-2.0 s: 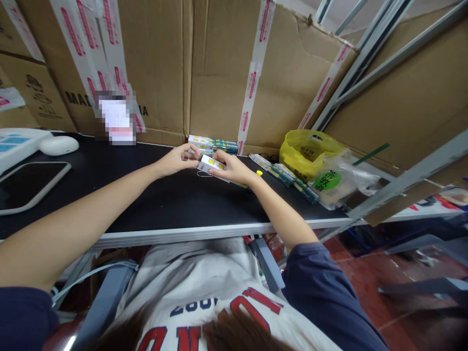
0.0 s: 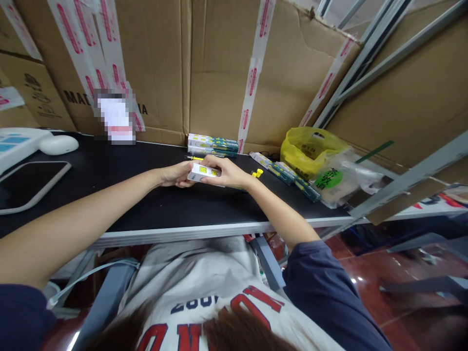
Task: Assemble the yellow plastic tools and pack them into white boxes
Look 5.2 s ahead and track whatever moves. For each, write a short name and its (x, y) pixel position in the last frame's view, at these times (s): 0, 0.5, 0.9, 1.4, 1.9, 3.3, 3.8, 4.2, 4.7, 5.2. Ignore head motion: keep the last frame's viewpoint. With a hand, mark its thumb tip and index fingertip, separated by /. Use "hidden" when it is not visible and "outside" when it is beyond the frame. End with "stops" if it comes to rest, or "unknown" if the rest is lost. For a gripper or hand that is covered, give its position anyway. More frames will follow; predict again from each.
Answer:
long white and green box: (214, 175) (215, 178) (211, 176) (212, 131) (215, 135) stops
yellow plastic rod with metal tip: (200, 159) (200, 159) (200, 159) (200, 159) (200, 159) (216, 174) (215, 174) (214, 174) (212, 173) (214, 170)
small round yellow cap: hidden hidden hidden (233, 174) (233, 174) (226, 174) (225, 174) (223, 173) (223, 171) (226, 168)
left hand: (194, 162)/(205, 171) (193, 172)/(191, 171) (186, 173)/(185, 171) unknown
right hand: (201, 181)/(204, 172) (220, 186)/(222, 177) (235, 187)/(234, 177) (233, 141)/(232, 132) (234, 138)/(234, 133) (229, 177)/(225, 173) (222, 179)/(224, 175) (225, 178)/(224, 172) (219, 177)/(223, 171) (223, 173)/(225, 171)

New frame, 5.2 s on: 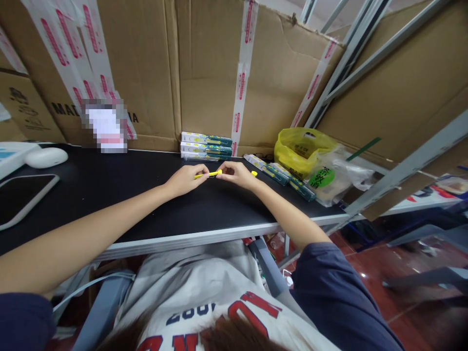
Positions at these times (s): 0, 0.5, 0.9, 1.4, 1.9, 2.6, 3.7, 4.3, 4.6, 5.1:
yellow plastic rod with metal tip: (206, 175) (204, 178) (205, 179) (204, 176) (202, 176) (202, 169) (197, 170) (198, 170) (198, 172) (201, 175)
small round yellow cap: (219, 172) (215, 177) (213, 178) (208, 175) (205, 177) hidden hidden hidden hidden hidden
right hand: (216, 178)/(218, 175) (212, 179)/(217, 181) (209, 179)/(218, 183) (215, 172)/(217, 179) (212, 174)/(215, 182) (215, 173)/(212, 175) (208, 179)/(208, 179) (199, 177)/(206, 172) (206, 174)/(211, 170) (209, 178)/(214, 177)

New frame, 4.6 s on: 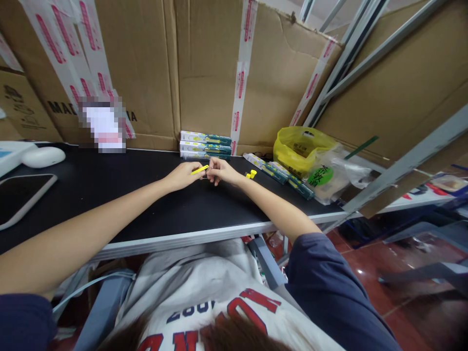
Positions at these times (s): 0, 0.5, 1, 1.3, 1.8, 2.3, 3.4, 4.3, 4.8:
yellow plastic rod with metal tip: (197, 171) (201, 173) (198, 180) stops
left hand: (206, 173)/(201, 178) (205, 173)/(204, 181) (203, 181)/(201, 187) (202, 180)/(199, 187) (200, 184)/(199, 189) (201, 182)/(201, 187) (202, 180)/(200, 186) (203, 179)/(201, 184) (202, 182)/(198, 189)
right hand: (205, 173)/(211, 169) (209, 177)/(214, 175) (206, 182)/(214, 180) (205, 182)/(211, 180) (205, 184)/(212, 181) (205, 182)/(212, 179) (205, 179)/(211, 178) (202, 178)/(210, 177) (202, 180)/(211, 178)

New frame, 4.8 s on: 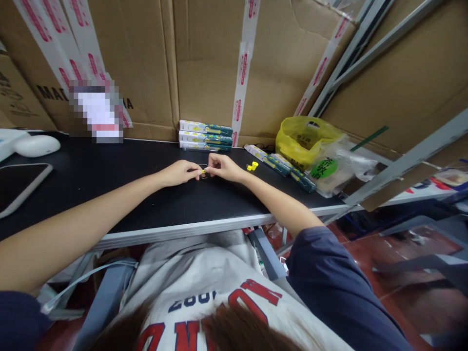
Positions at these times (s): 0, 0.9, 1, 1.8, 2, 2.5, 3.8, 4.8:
left hand: (203, 174)/(199, 181) (204, 172)/(201, 179) (204, 172)/(199, 179) (199, 168)/(199, 170) (199, 167)/(199, 167) (201, 167)/(196, 168) (201, 169)/(199, 169) (205, 166)/(205, 169)
right hand: (202, 172)/(212, 169) (207, 171)/(213, 169) (206, 171)/(213, 170) (202, 166)/(211, 166) (203, 165)/(211, 166) (204, 165)/(211, 166) (205, 168)/(206, 172) (204, 160)/(213, 163)

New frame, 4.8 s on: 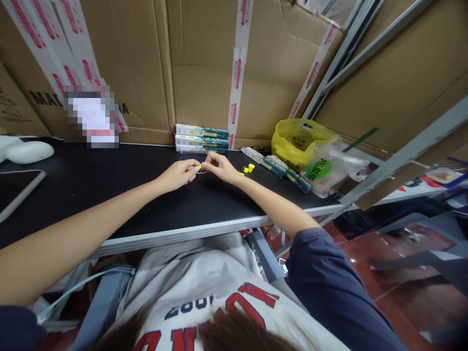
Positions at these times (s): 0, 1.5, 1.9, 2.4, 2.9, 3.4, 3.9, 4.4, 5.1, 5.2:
left hand: (201, 169)/(201, 171) (201, 175)/(196, 179) (200, 176)/(197, 180) (201, 175)/(197, 180) (200, 175)/(196, 181) (200, 175)/(195, 180) (200, 173)/(196, 177) (200, 174)/(196, 179) stops
right hand: (200, 163)/(209, 166) (203, 173)/(208, 172) stops

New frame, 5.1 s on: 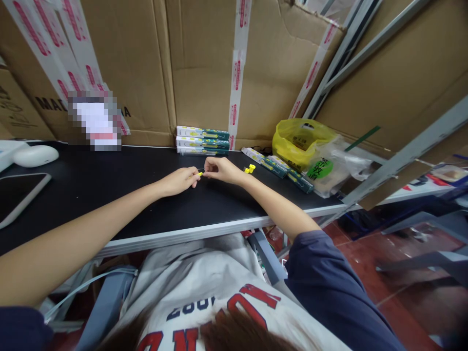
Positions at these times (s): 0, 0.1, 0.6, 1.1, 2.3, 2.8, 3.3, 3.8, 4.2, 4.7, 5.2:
yellow plastic rod with metal tip: (195, 175) (195, 175) (194, 176) (193, 171) (197, 169) (195, 169) (195, 172) (194, 176) (191, 165) (193, 156) (188, 163)
small round yellow cap: hidden hidden hidden hidden hidden hidden hidden hidden (182, 163) (191, 154) (189, 179)
bent metal wire clip: (203, 172) (203, 171) (203, 172) (201, 172) (202, 171) (200, 172) (201, 173) (202, 177) (198, 172) (197, 172) (195, 181)
left hand: (201, 177)/(195, 184) (201, 177)/(195, 184) (200, 176)/(194, 183) (197, 173)/(194, 174) (204, 168)/(198, 169) (202, 170)/(197, 170) (200, 174)/(197, 174) (202, 180)/(198, 180) (185, 144)/(186, 152) (188, 145)/(183, 146) (189, 147)/(191, 144)
right hand: (203, 176)/(209, 174) (204, 176)/(208, 173) (203, 175)/(209, 176) (202, 169)/(209, 171) (199, 169)/(202, 166) (203, 171)/(201, 171) (207, 173)/(204, 176) (204, 179)/(201, 177) (203, 172)/(207, 171) (196, 172)/(204, 174) (192, 184)/(197, 185)

